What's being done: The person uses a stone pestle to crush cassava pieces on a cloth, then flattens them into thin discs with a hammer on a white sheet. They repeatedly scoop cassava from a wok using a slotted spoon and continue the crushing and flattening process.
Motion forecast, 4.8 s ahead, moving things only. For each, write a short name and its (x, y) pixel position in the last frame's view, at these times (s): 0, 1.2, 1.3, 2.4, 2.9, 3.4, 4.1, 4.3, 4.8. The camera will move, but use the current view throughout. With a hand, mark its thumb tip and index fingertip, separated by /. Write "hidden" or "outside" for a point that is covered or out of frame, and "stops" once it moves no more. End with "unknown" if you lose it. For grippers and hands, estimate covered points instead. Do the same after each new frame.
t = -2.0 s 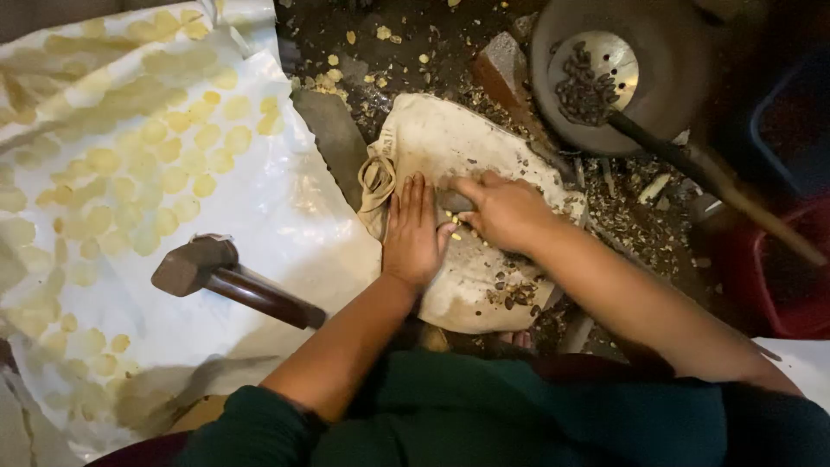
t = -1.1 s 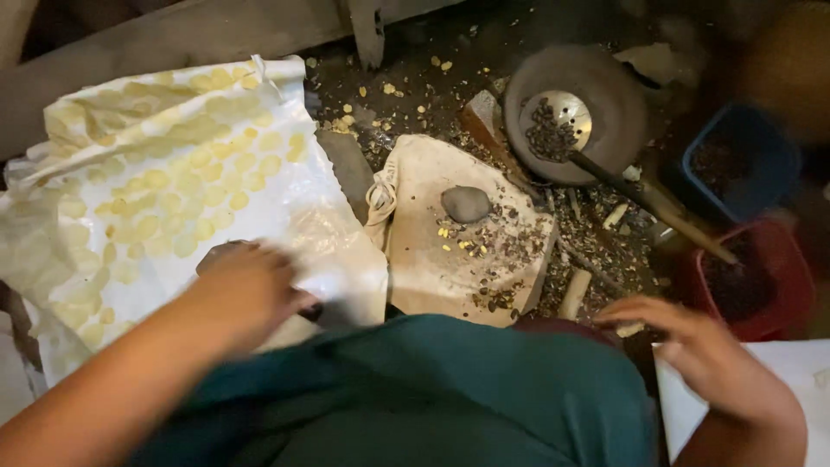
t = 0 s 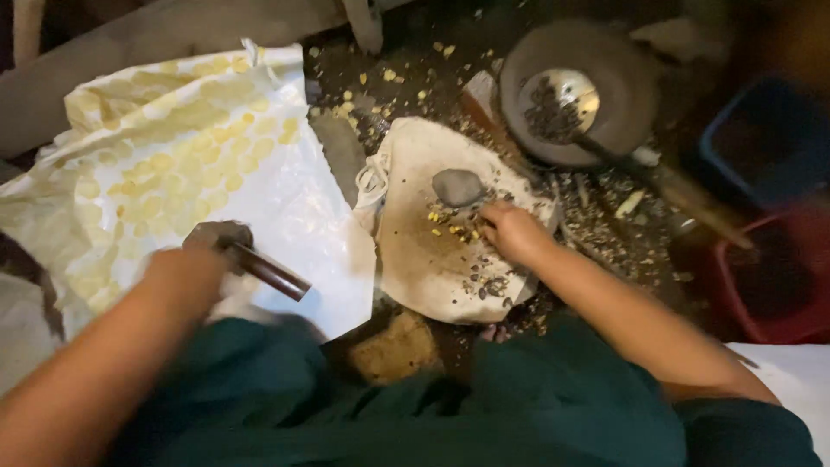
hammer with brown handle: (244, 257) (244, 257) (244, 257) (244, 257) (244, 257) (244, 257) (244, 257) (244, 257) (250, 230)
handful of yellow cassava pieces: (446, 224) (446, 224) (446, 224) (430, 226) (437, 225) (464, 216) (412, 219) (226, 165) hidden
left hand: (233, 255)/(246, 253) (441, 209)/(437, 211) (440, 200)/(439, 205) (431, 207)/(445, 214) (435, 207)/(456, 210) (466, 187)/(499, 172) (427, 193)/(429, 205) (229, 140)/(244, 148) (242, 221)/(240, 211)
right hand: (486, 233)/(481, 219) (486, 226)/(483, 219) (472, 235)/(467, 231) (479, 221)/(472, 215) (479, 219)/(474, 212) (528, 192)/(524, 187) (568, 173)/(563, 178) (402, 199)/(399, 193) (256, 256)/(274, 233)

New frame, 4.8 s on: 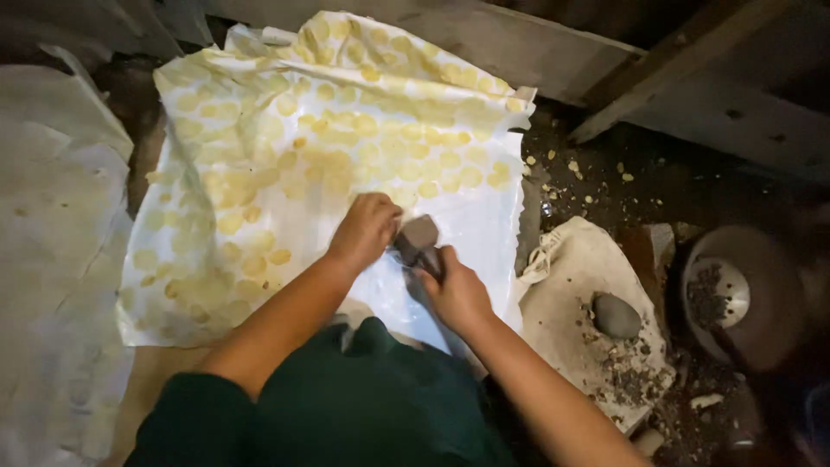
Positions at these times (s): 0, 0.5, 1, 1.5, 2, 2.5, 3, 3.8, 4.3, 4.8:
hammer with brown handle: (423, 249) (501, 200) (454, 204) (461, 180) (423, 212) (429, 177) (393, 222) (420, 190) (366, 202) (347, 214)
left hand: (395, 222)/(400, 213) (420, 222)/(418, 214) (383, 227)/(385, 220) (393, 228)/(390, 214) (355, 225)/(362, 213) (371, 224)/(361, 191) (355, 249)/(346, 222) (347, 231)/(341, 222) (317, 218)/(315, 198) (289, 228)/(277, 204)
right hand: (417, 277)/(436, 262) (477, 218)/(492, 219) (443, 220)/(467, 219) (447, 204)/(467, 203) (414, 228)/(440, 228) (419, 203)/(436, 200) (390, 243)/(411, 234) (391, 222)/(385, 244) (362, 224)/(383, 225) (351, 240)/(372, 230)

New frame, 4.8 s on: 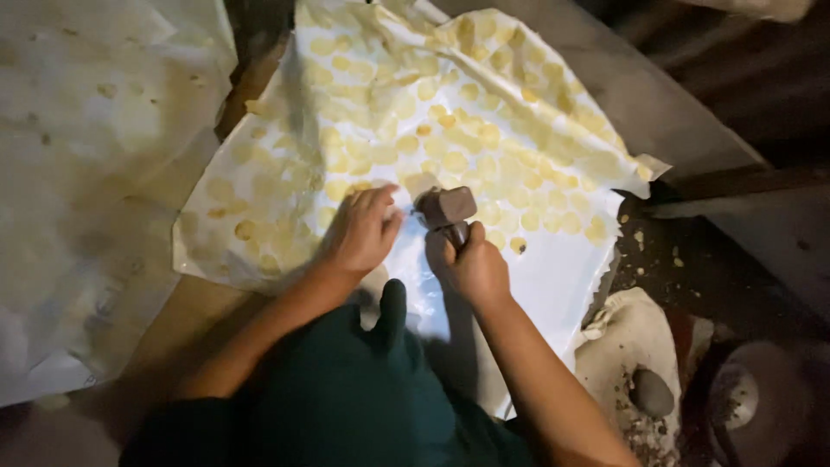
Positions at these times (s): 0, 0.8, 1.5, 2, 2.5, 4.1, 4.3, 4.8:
hammer with brown handle: (454, 219) (525, 215) (467, 219) (504, 198) (432, 206) (408, 228) stops
left hand: (400, 216)/(399, 189) (427, 241)/(421, 231) (384, 218)/(384, 206) (408, 221)/(403, 214) (373, 209)/(374, 183) unknown
right hand: (447, 246)/(469, 242) (497, 246)/(517, 259) (450, 236)/(472, 235) (476, 223)/(483, 232) (421, 229)/(445, 226) (622, 458)/(625, 458) (631, 464)/(631, 445) outside

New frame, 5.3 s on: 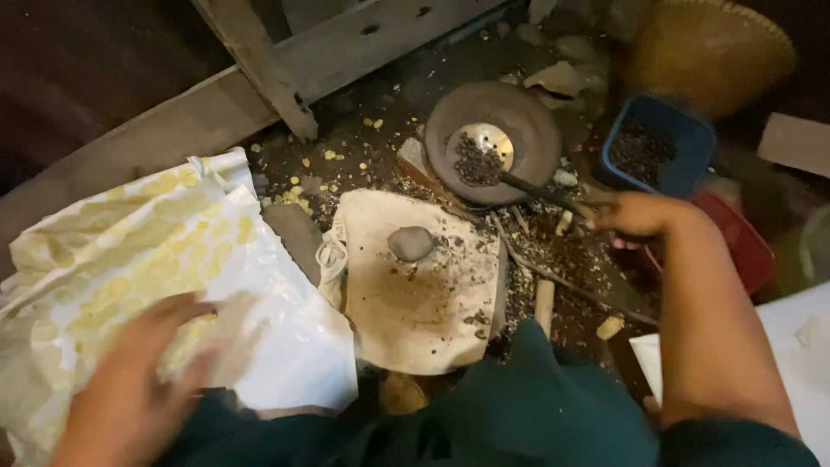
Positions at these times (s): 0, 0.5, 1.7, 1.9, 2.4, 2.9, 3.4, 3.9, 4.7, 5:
round grey stone pestle: (411, 243) (424, 245) (450, 318) (450, 318) (450, 318) (450, 318) (450, 318) (443, 319) (436, 258) (449, 247)
long-handled slotted spoon: (527, 188) (510, 154) (512, 164) (515, 161) (500, 174) stops
left hand: (212, 356)/(210, 315) (399, 258)/(425, 224) (428, 250)/(429, 231) (413, 227)/(416, 223) (406, 236)/(410, 235) (407, 238)/(416, 239) (394, 209)/(421, 211) (424, 264)/(429, 255) (422, 259)/(422, 250) (418, 257)/(421, 250)
right hand: (586, 222)/(582, 202) (578, 198)/(570, 191) (587, 212)/(570, 197) (587, 210)/(575, 196) (505, 168)/(514, 163) (462, 156)/(474, 144) (437, 174)/(435, 180) (441, 330)/(437, 298) (431, 267)/(432, 244) (435, 252)/(443, 235)

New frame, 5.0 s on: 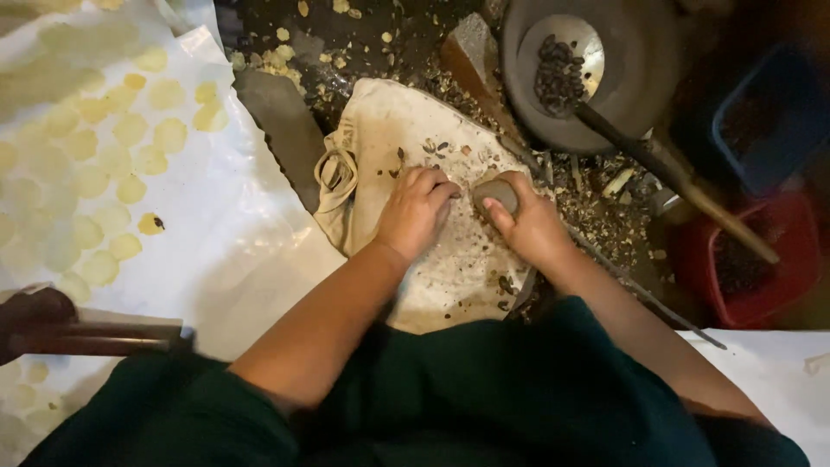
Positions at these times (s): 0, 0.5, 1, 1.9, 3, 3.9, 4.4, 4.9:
round grey stone pestle: (494, 197) (497, 214) (490, 191) (474, 183) (460, 194) (449, 188) (457, 189) (444, 196)
left hand: (450, 199)/(456, 190) (458, 204)/(456, 192) (437, 200)/(440, 187) (428, 201)/(434, 187) (422, 202)/(426, 186) (416, 201)/(423, 181) (425, 196)/(425, 186) (420, 203)/(419, 185)
right hand: (481, 204)/(493, 180) (492, 230)/(492, 196) (483, 199)/(498, 176) (469, 199)/(480, 169) (456, 211)/(467, 177) (444, 206)/(451, 169) (455, 212)/(466, 180) (448, 218)/(446, 182)

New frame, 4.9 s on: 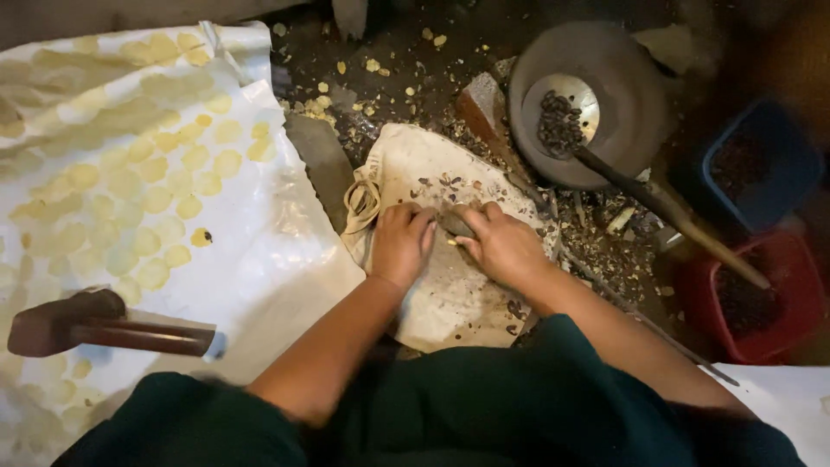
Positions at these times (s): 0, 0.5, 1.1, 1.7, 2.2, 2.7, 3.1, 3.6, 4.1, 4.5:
round grey stone pestle: (456, 222) (465, 212) (449, 212) (457, 216) (451, 205) (454, 186) (463, 188) stops
left hand: (435, 231)/(435, 214) (432, 226)/(431, 218) (424, 234)/(426, 217) (432, 218)/(431, 209) (430, 242)/(415, 207) (425, 241)/(415, 207) (425, 241)/(422, 209) (423, 239)/(420, 211) (418, 224)/(422, 202) (409, 254)/(418, 235)
right hand: (460, 241)/(458, 210) (461, 231)/(472, 208) (447, 232)/(457, 204) (457, 235)/(466, 207) (448, 220)/(462, 195) (471, 218)/(452, 183) (483, 262)/(483, 245) (477, 265)/(474, 254) (507, 230)/(508, 233) (491, 264)/(486, 255)

